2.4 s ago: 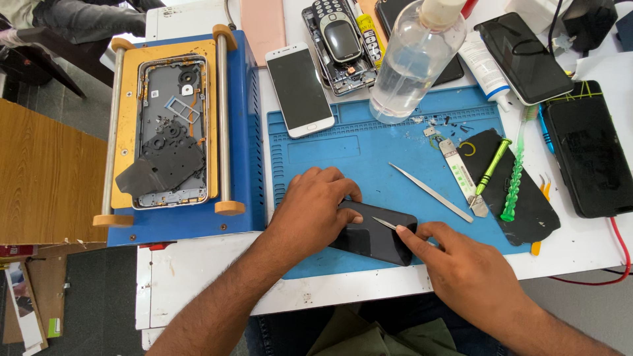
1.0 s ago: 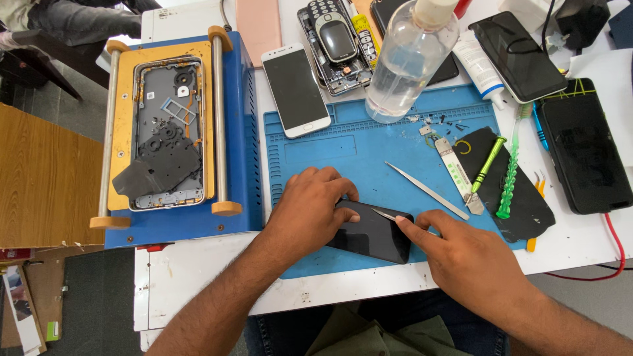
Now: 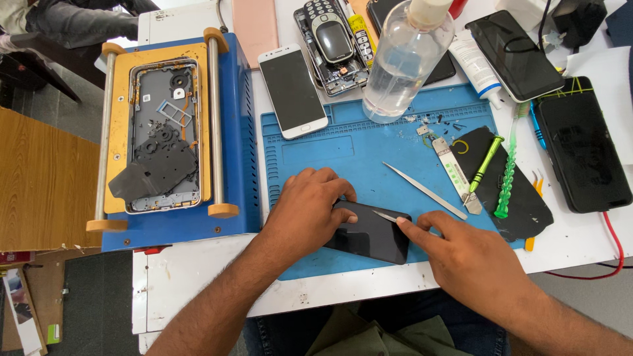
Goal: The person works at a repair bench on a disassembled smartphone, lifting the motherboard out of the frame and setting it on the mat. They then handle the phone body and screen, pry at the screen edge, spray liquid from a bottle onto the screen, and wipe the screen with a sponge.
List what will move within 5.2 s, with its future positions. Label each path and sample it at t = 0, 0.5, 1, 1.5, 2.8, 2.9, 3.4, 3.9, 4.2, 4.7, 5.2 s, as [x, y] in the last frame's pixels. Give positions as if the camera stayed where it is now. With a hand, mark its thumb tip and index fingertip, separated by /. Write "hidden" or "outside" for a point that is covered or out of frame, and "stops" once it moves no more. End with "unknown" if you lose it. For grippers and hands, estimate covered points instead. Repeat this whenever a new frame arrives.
metal scalpel: [409, 225] [407, 228] [407, 234] [412, 233] [426, 229] [425, 229] [422, 240] [405, 243] [408, 240] [416, 231] [425, 231]
right hand: [435, 255]/[398, 225] [429, 252]/[397, 223] [435, 254]/[398, 225] [442, 258]/[404, 227] [451, 250]/[416, 222] [450, 249]/[414, 222] [445, 262]/[410, 234] [433, 262]/[397, 232] [427, 263]/[398, 231] [423, 260]/[400, 229] [434, 256]/[412, 225]

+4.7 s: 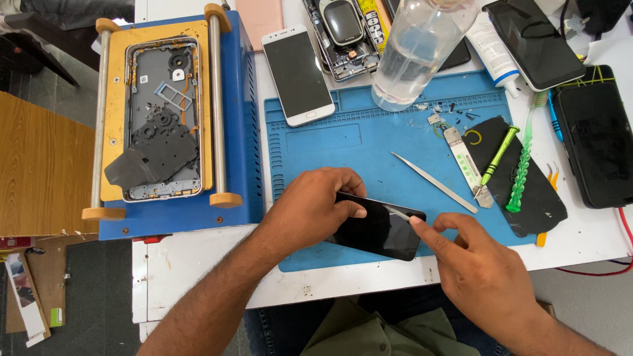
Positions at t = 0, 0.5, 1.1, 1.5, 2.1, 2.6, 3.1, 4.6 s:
black smartphone: [376, 226] [376, 225] [376, 226] [376, 226] [376, 226] [377, 230] [372, 200] [394, 196]
metal scalpel: [425, 226] [434, 226] [435, 225] [431, 226] [464, 222] [492, 256] [464, 233] [464, 233]
left hand: [364, 212]/[359, 200] [365, 211]/[360, 198] [365, 212]/[360, 199] [365, 213]/[360, 200] [364, 214]/[360, 200] [367, 215]/[369, 204] [359, 185]/[360, 175] [367, 199]/[386, 173]
right hand: [431, 256]/[409, 223] [443, 252]/[421, 220] [453, 251]/[424, 219] [449, 259]/[419, 222] [484, 240]/[470, 219] [507, 275]/[486, 245] [499, 205]/[503, 181] [541, 201]/[540, 164]

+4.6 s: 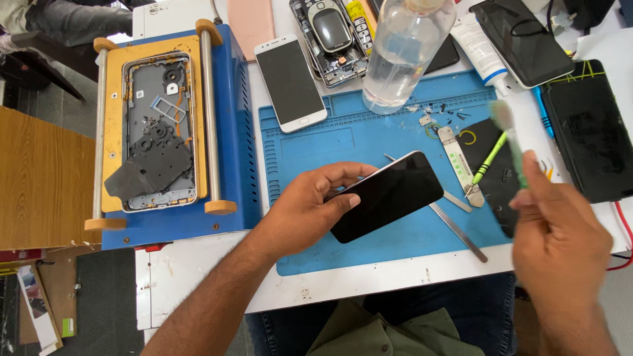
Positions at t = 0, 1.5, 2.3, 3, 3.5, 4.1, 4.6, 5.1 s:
black smartphone: [384, 197] [360, 213] [360, 210] [375, 225] [366, 230] [366, 235] [366, 239] [369, 246]
green toothbrush: [517, 158] [550, 177] stops
clear spray bottle: [405, 51] [405, 51] [465, 50] [420, 304] [471, 288] [391, 48] [384, 60] [384, 60]
left hand: [357, 201]/[375, 175] [341, 187]/[356, 184] [348, 210]/[359, 185] [362, 220]/[377, 193] [352, 222]/[367, 200] [351, 226]/[369, 207] [351, 228]/[366, 193] [353, 228]/[364, 194]
right hand: [528, 196]/[525, 160] [574, 99]/[576, 94] [428, 70]/outside [390, 294]/[424, 198] [450, 281]/[522, 169] [363, 58]/outside [461, 81]/outside [616, 342]/[599, 341]

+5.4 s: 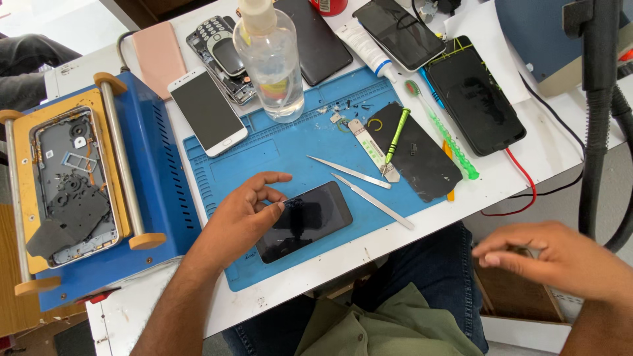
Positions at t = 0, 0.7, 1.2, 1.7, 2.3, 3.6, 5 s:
thin black phone-shaped sheet: [413, 152] [414, 149] [446, 121] [411, 136] [405, 132] stops
thick black phone with smudged screen: [475, 100] [475, 100] [475, 100] [475, 100] [503, 63] hidden [487, 72]
white-edged phone with black screen: [399, 33] [399, 33] [399, 33] [399, 33] [399, 33] [394, 3] [380, 22]
small yellow cleaning cloth: hidden hidden hidden hidden hidden [403, 53] [313, 192]
left hand: [282, 206]/[289, 180] [283, 207]/[289, 181] [282, 207]/[289, 183] [284, 207]/[290, 182] [278, 204]/[287, 180] [279, 201]/[289, 179] [268, 196]/[284, 167]
right hand: [484, 256]/[477, 253] [423, 205]/[460, 159] [481, 146]/[498, 136] [461, 161]/[475, 141] [487, 77]/[526, 35] [407, 23]/[407, 2] [331, 194]/[326, 175]

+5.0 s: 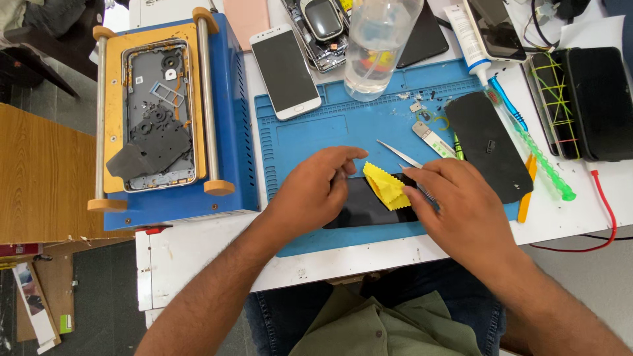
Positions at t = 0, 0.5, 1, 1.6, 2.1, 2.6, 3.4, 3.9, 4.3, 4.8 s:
black smartphone: [368, 203] [364, 197] [361, 189] [366, 191] [364, 195] [362, 190] [355, 192] [358, 190] stops
small yellow cleaning cloth: [387, 187] [391, 182] [380, 165] [349, 173] [392, 184] [323, 166] [311, 171] [342, 195] [380, 183] [400, 163]
left hand: [338, 180]/[360, 154] [347, 234]/[331, 172] [344, 222]/[326, 167] [341, 223]/[329, 170] [346, 230]/[328, 173] [328, 225]/[310, 139] [326, 225]/[303, 136] [329, 228]/[312, 142] [332, 225]/[319, 148] [334, 225]/[323, 150]
right hand: [406, 194]/[404, 173] [375, 278]/[391, 195] [343, 251]/[376, 176] [324, 261]/[355, 187] [360, 267]/[397, 198] [307, 260]/[328, 180] [307, 265]/[320, 185] [335, 281]/[353, 202] [360, 266]/[391, 190] [365, 243]/[406, 176]

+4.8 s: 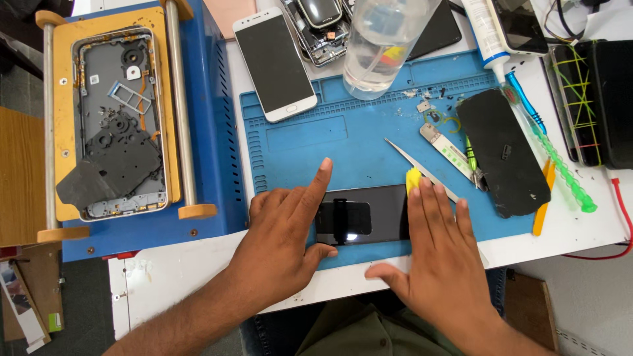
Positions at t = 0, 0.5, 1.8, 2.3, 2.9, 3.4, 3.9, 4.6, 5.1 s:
black smartphone: [369, 214] [364, 216] [358, 214] [364, 217] [366, 212] [359, 207] [357, 207] [367, 213] [367, 213]
small yellow cleaning cloth: [413, 179] [391, 177] [406, 213] [316, 225] [325, 219] [315, 203] [309, 205] [396, 195] [402, 213]
left hand: [336, 252]/[324, 167] [332, 256]/[303, 164] [313, 243]/[305, 161] [315, 245]/[306, 158] [322, 247]/[306, 156] [320, 246]/[297, 151] [318, 241]/[290, 147] [324, 251]/[319, 188] [326, 251]/[317, 188]
right hand: [373, 275]/[421, 194] [342, 277]/[396, 191] [407, 322]/[415, 229] [328, 345]/[333, 238] [337, 340]/[337, 232] [325, 299]/[326, 202] [315, 297]/[313, 198] [389, 268]/[410, 186] [393, 260]/[415, 210]

